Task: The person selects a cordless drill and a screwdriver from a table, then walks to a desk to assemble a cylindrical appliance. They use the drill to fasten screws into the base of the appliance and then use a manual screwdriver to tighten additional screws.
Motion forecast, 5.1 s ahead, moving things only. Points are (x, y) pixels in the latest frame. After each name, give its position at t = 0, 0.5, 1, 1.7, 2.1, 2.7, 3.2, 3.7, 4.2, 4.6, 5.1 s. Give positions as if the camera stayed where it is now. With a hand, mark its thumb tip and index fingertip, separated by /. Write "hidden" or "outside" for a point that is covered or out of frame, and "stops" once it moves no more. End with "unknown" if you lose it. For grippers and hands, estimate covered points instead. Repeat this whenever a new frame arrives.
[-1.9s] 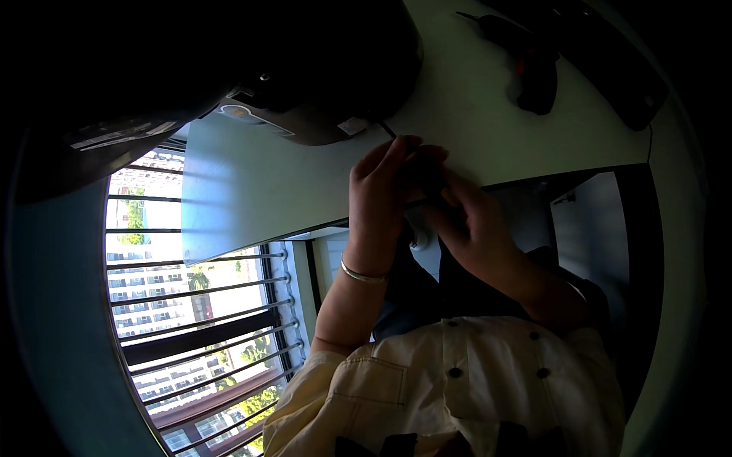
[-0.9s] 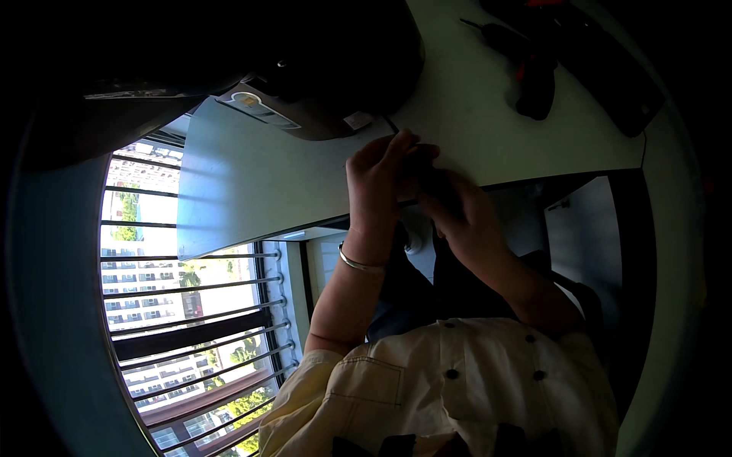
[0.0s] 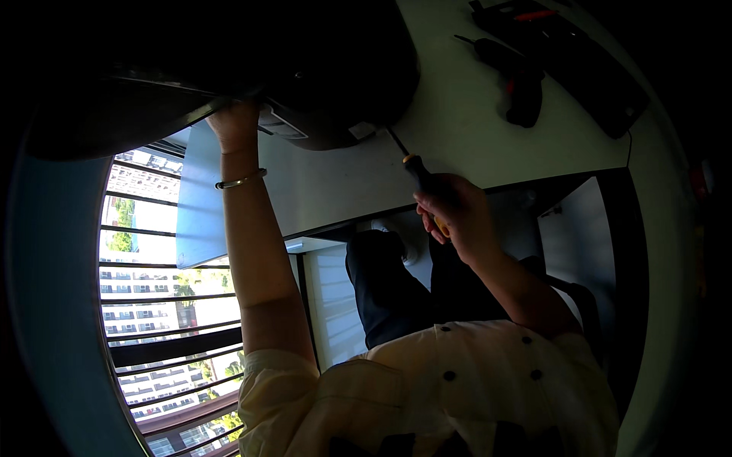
left hand: (243, 74)/(241, 78) (239, 70)/(240, 77) (242, 68)/(235, 71) (245, 70)/(229, 67) (243, 74)/(240, 77) (246, 68)/(242, 73) (247, 70)/(232, 66) (246, 73)/(221, 67) (244, 82)/(240, 85) (241, 72)/(233, 75) (247, 71)/(233, 74)
right hand: (419, 196)/(418, 197) (429, 174)/(429, 174) (426, 170)/(415, 183) (411, 184)/(416, 185) (415, 170)/(400, 179) (409, 181)/(416, 191) (402, 181)/(413, 183) (411, 173)/(410, 188) (416, 160)/(402, 176) (434, 158)/(407, 170) (417, 178)/(409, 172)

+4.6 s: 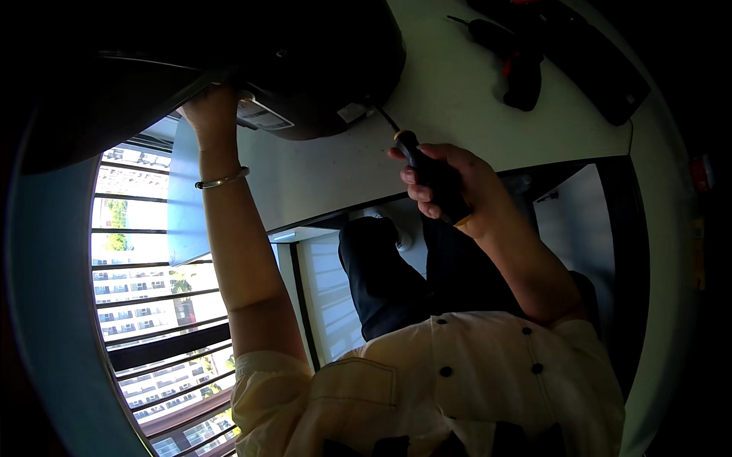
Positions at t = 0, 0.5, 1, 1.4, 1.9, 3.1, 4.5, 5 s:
black and yellow screwdriver: (416, 157) (416, 161) (415, 161) (415, 159) (414, 157) (417, 156) (424, 151) (431, 167)
left hand: (223, 62)/(214, 66) (229, 61)/(215, 65) (221, 62)/(212, 66) (237, 77)/(205, 59) (240, 61)/(198, 52) (237, 81)/(214, 54) (221, 61)/(220, 65) (230, 59)/(208, 54)
right hand: (428, 143)/(399, 157) (410, 165)/(402, 159) (409, 176)/(414, 156) (409, 174)/(418, 151) (409, 174)/(420, 150) (411, 171)/(415, 151) (418, 156)/(411, 160) (446, 163)/(420, 167)

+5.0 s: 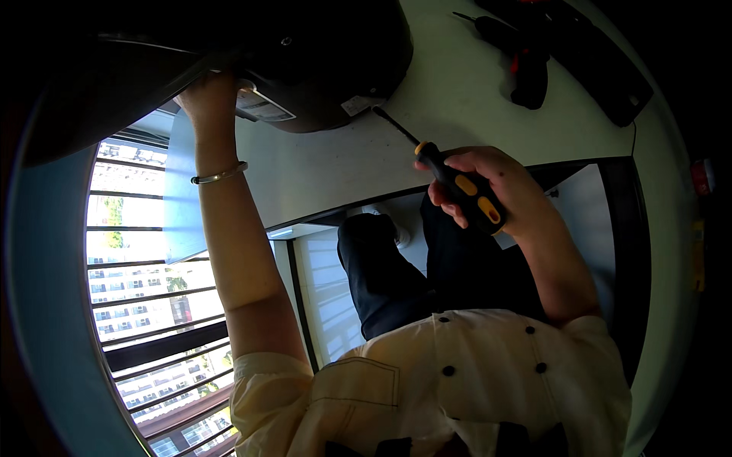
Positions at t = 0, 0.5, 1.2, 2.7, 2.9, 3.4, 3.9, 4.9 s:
black and yellow screwdriver: (437, 163) (453, 166) (421, 156) (419, 154) (418, 154) (421, 153) (417, 154) (413, 151)
left hand: (229, 50)/(206, 45) (221, 56)/(202, 51) (223, 67)/(192, 60) (216, 63)/(199, 58) (216, 63)/(199, 61) (222, 60)/(204, 61) (223, 64)/(205, 63) (222, 57)/(213, 53)
right hand: (452, 159)/(425, 163) (448, 184)/(430, 168) (414, 170)/(410, 154) (413, 167)/(408, 151) (410, 166)/(405, 155) (418, 146)/(404, 148) (407, 162)/(412, 162) (411, 163)/(419, 150)

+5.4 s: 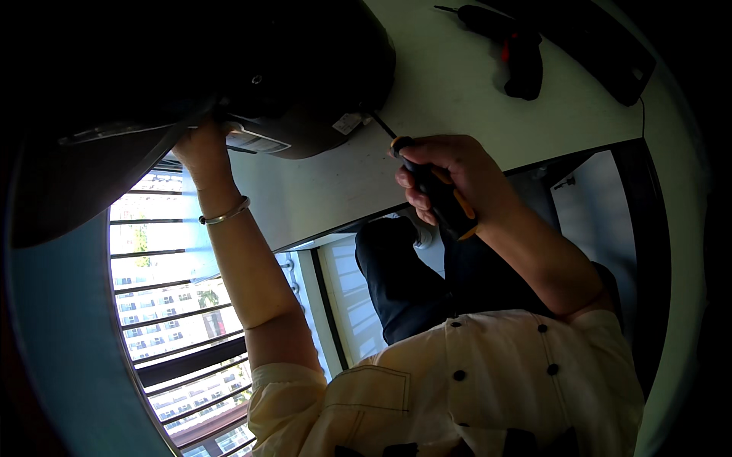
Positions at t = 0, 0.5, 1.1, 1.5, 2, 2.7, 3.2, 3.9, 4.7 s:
left hand: (207, 95)/(199, 94) (205, 95)/(200, 92) (202, 97)/(193, 94) (199, 99)/(189, 96) (198, 95)/(188, 93) (191, 100)/(186, 99) (197, 100)/(188, 96) (202, 99)/(193, 98) (196, 99)/(185, 98)
right hand: (410, 148)/(403, 161) (411, 152)/(410, 168) (403, 171)/(400, 173) (404, 167)/(397, 166) (408, 160)/(394, 164) (423, 149)/(391, 161) (424, 148)/(387, 161) (427, 148)/(395, 160) (415, 152)/(391, 163)

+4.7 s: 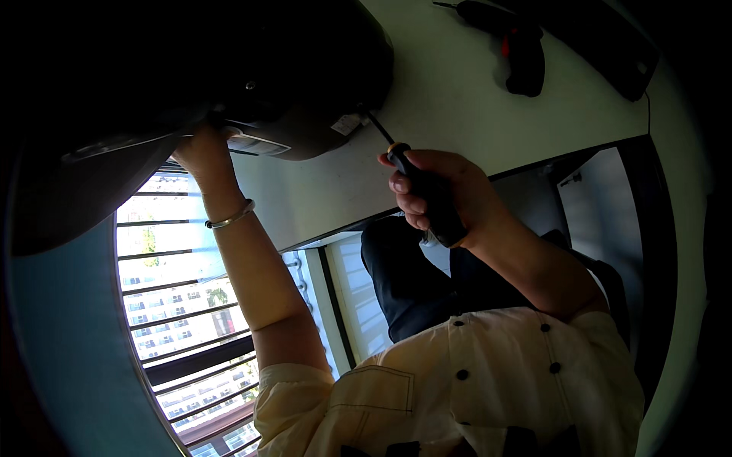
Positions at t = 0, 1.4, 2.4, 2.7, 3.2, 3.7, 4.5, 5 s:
black and yellow screwdriver: (408, 168) (587, 22) (590, 16) stops
small metal screwdriver bit: hidden hidden hidden hidden (545, 4) outside (493, 107) (399, 157)
right hand: (417, 151)/(393, 162) (591, 41)/(575, 22) (549, 12)/outside (550, 7)/outside (552, 5)/outside outside (513, 102)/(524, 105) (400, 169)/(401, 174)

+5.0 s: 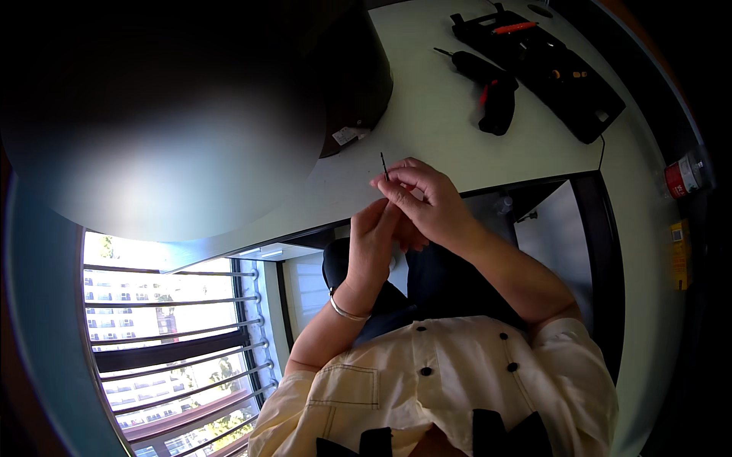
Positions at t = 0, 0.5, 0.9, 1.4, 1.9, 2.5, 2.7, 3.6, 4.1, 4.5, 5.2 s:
small metal screwdriver bit: (385, 170) (372, 136) (369, 134) (367, 134) (366, 134) (368, 130) (366, 132) (366, 130) (368, 126) (363, 126) (379, 135)
left hand: (395, 196)/(415, 211) (282, 147)/(265, 137) (218, 103)/(227, 99) (208, 90)/(216, 97) (211, 86)/(226, 99) (214, 88)/(232, 102) (215, 90)/(233, 104) (219, 100)/(233, 104) (358, 137)/(368, 136) (360, 132)/(372, 135) (365, 127)/(376, 130)
right hand: (387, 179)/(385, 185) (377, 141)/(381, 151) (373, 141)/(380, 148) (370, 139)/(373, 149) (376, 134)/(371, 146) (368, 132)/(373, 141) (374, 130)/(370, 139) (378, 142)/(382, 139) (373, 130)/(376, 114) (362, 142)/(364, 115) (387, 147)/(395, 155)

